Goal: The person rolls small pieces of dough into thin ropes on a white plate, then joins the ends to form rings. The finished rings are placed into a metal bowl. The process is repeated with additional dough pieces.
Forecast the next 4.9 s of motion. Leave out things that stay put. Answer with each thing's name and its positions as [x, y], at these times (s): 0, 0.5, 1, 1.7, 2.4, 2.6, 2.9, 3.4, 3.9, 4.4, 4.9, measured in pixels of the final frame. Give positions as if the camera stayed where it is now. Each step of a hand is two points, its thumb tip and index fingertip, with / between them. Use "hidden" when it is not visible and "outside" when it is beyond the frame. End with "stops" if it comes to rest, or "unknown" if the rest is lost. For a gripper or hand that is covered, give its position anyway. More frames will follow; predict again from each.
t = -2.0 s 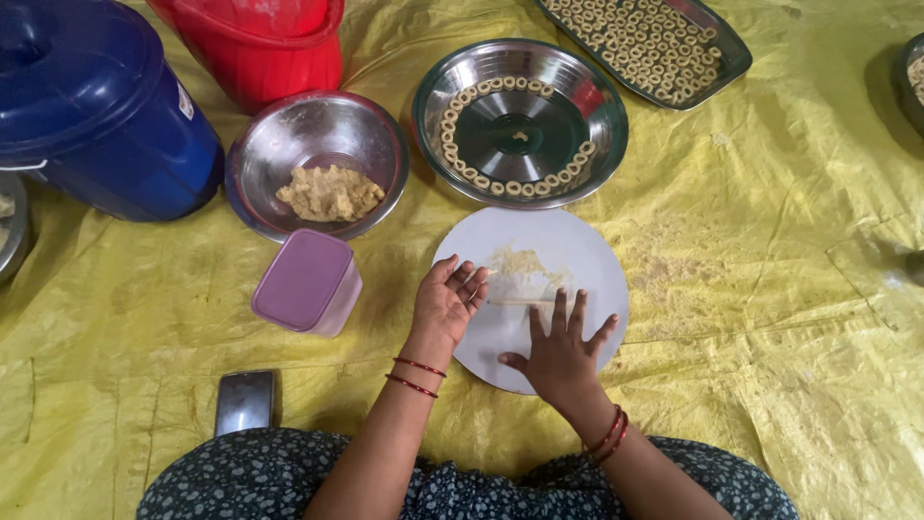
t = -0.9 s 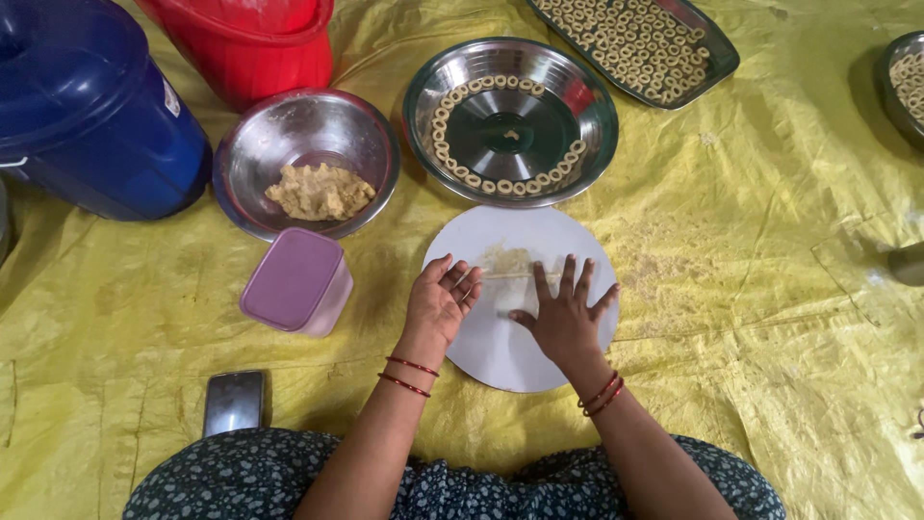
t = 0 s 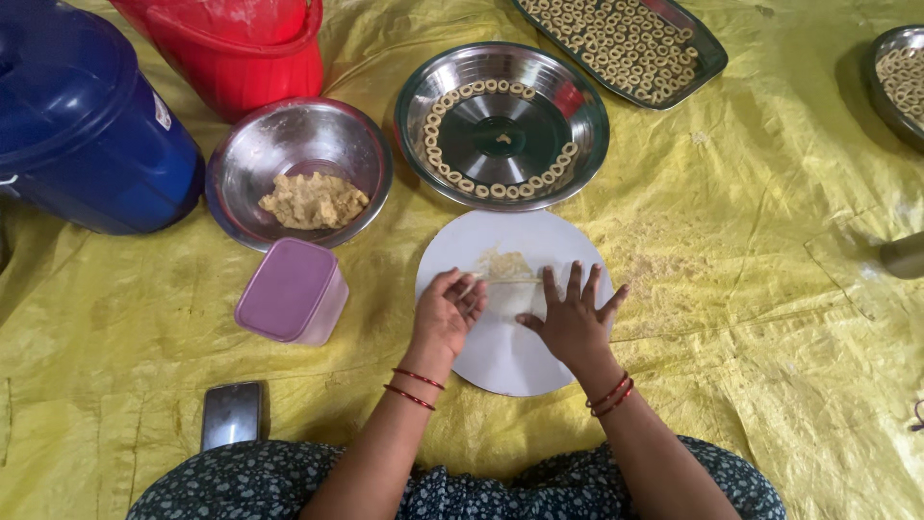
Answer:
long dough rope shaped into a ring: [517, 280] [519, 298] [531, 318] [493, 279] [509, 280] [508, 287] [510, 294] [514, 301] [521, 315] [522, 333] [525, 332]
left hand: [455, 271]/[460, 279] [530, 328]/[533, 335] [519, 310]/[528, 316] [488, 277]/[487, 265] [496, 274]/[505, 271] [496, 273]/[509, 273] [504, 281]/[514, 286] [512, 298]/[514, 297] [514, 298]/[498, 276] [520, 325]/[518, 299] [525, 319]/[527, 306]
right hand: [518, 320]/[549, 270] [557, 301]/[560, 281] [547, 320]/[552, 314] [536, 297]/[527, 287] [541, 282]/[534, 270] [531, 289]/[523, 277] [518, 298]/[518, 274] [520, 305]/[519, 272] [526, 300]/[514, 292] [531, 320]/[527, 315] [535, 318]/[531, 304]

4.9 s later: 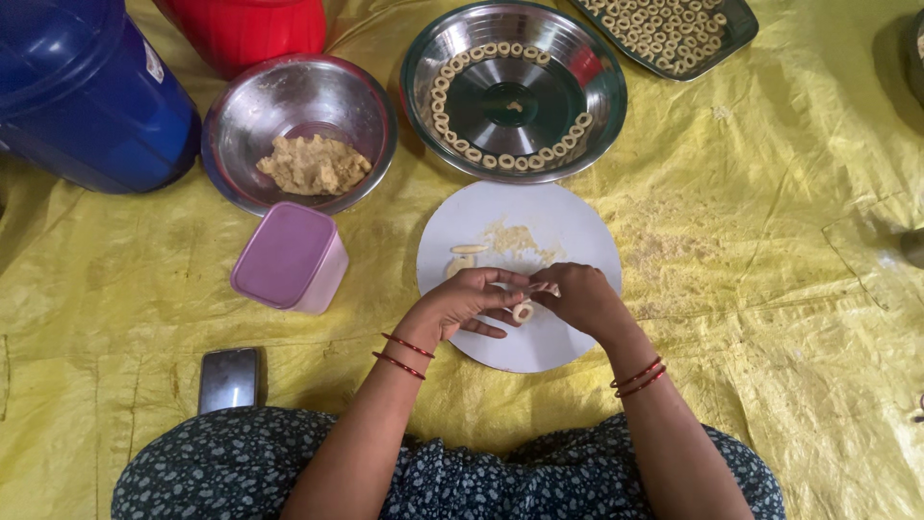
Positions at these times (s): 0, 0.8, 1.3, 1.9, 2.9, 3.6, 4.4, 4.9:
long dough rope shaped into a ring: [523, 311] [510, 276] [509, 278] [505, 279] [584, 96] [577, 97] [482, 166] [482, 166]
left hand: [523, 297]/[527, 284] [502, 261]/[505, 257] [507, 273]/[501, 255] [499, 276]/[499, 250] [504, 269]/[511, 246] [501, 268]/[512, 247] [502, 269]/[512, 254] [505, 268]/[516, 255]
right hand: [534, 297]/[531, 282] [530, 277]/[524, 256] [531, 282]/[524, 259] [521, 281]/[515, 263] [608, 117]/[610, 110] [608, 108]/[619, 110] [622, 132]/[627, 141] [634, 138]/[628, 155]

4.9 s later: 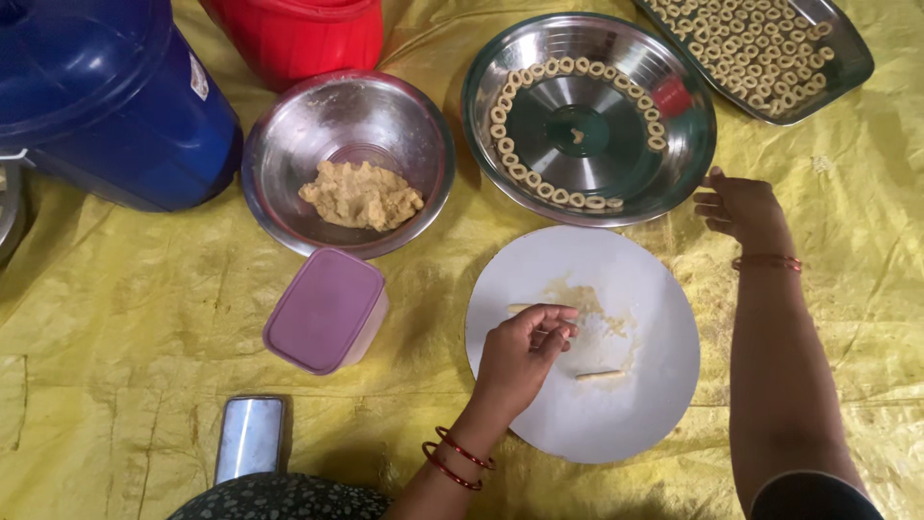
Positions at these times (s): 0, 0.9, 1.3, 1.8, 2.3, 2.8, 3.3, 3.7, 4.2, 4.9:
short dough strip shaped into a ring: [599, 376] [599, 376] [599, 376] [599, 376] [599, 376] [587, 380] [596, 342] [592, 331] [590, 346] [590, 349]
wide round steel bowl with dough rings: [589, 120] [574, 134] [584, 126] stops
left hand: [560, 334]/[573, 317] [566, 337]/[576, 321] [573, 341]/[581, 321] [567, 337]/[578, 315] [570, 316]/[580, 300] [566, 347]/[572, 340] [568, 336]/[574, 321] [560, 331]/[569, 325] [573, 323]/[580, 319] [573, 333]/[573, 306]
right hand: [713, 170]/[701, 186] [667, 209]/[661, 219] [562, 175]/[549, 150] [541, 174]/[532, 150] [775, 326]/[771, 303] [583, 381]/[579, 363] [606, 331]/[607, 321] [600, 331]/[608, 320] [593, 337]/[594, 327] [601, 345]/[599, 312]

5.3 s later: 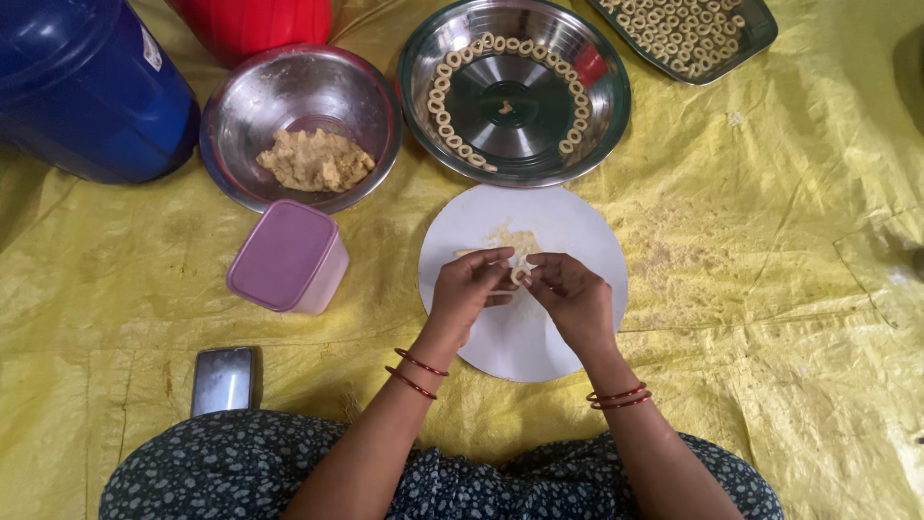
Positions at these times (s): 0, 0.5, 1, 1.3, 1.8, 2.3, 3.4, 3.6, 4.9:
short dough strip shaped into a ring: [520, 276] [518, 277] [520, 278] [520, 281] [521, 281] [519, 281] [521, 264] [541, 184] [512, 171]
left hand: [503, 266]/[511, 254] [513, 276]/[510, 258] [512, 270]/[520, 264] [514, 270]/[519, 263] [518, 278]/[512, 259] [521, 281]/[514, 252] [502, 263]/[505, 247] [488, 252]/[494, 239] [466, 243]/[474, 230]
right hand: [529, 281]/[532, 262] [550, 268]/[549, 248] [533, 277]/[530, 264] [533, 278]/[530, 264] [534, 277]/[531, 264] [531, 278]/[530, 265] [534, 273]/[528, 256] [554, 194]/[555, 183] [527, 174]/[527, 169]

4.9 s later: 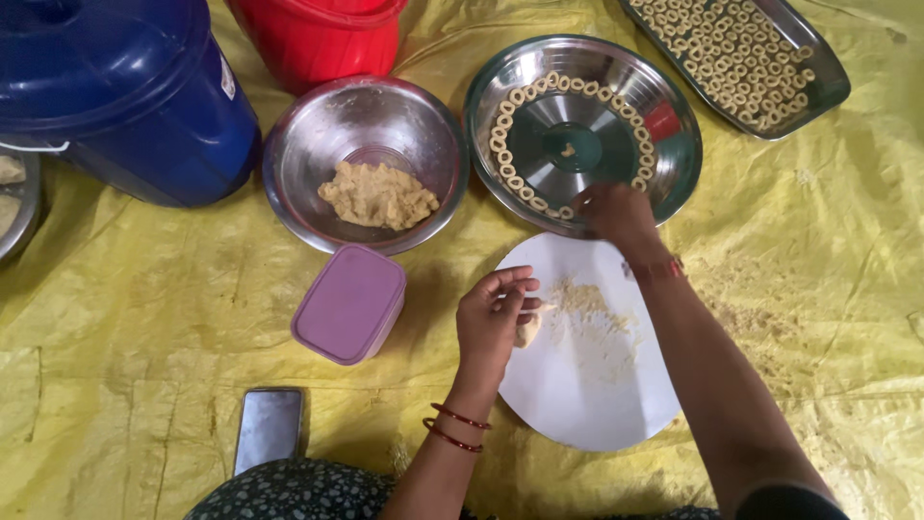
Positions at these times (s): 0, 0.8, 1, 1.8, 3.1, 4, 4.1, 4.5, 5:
small oblong dough piece: [541, 308] hidden hidden hidden hidden [577, 345] [584, 344] [589, 356] [594, 371]
left hand: [520, 288]/[528, 274] [515, 286]/[526, 275] [518, 289]/[529, 276] [526, 288]/[538, 281] [532, 302]/[545, 297] [536, 292]/[543, 300] stops
right hand: [577, 210]/[576, 204] [551, 388]/[584, 336] [581, 340]/[607, 287] [605, 354]/[601, 348] [512, 369]/[556, 316] [565, 347]/[571, 328] [571, 343]/[574, 326] [556, 369]/[587, 323] [524, 404]/[578, 339]

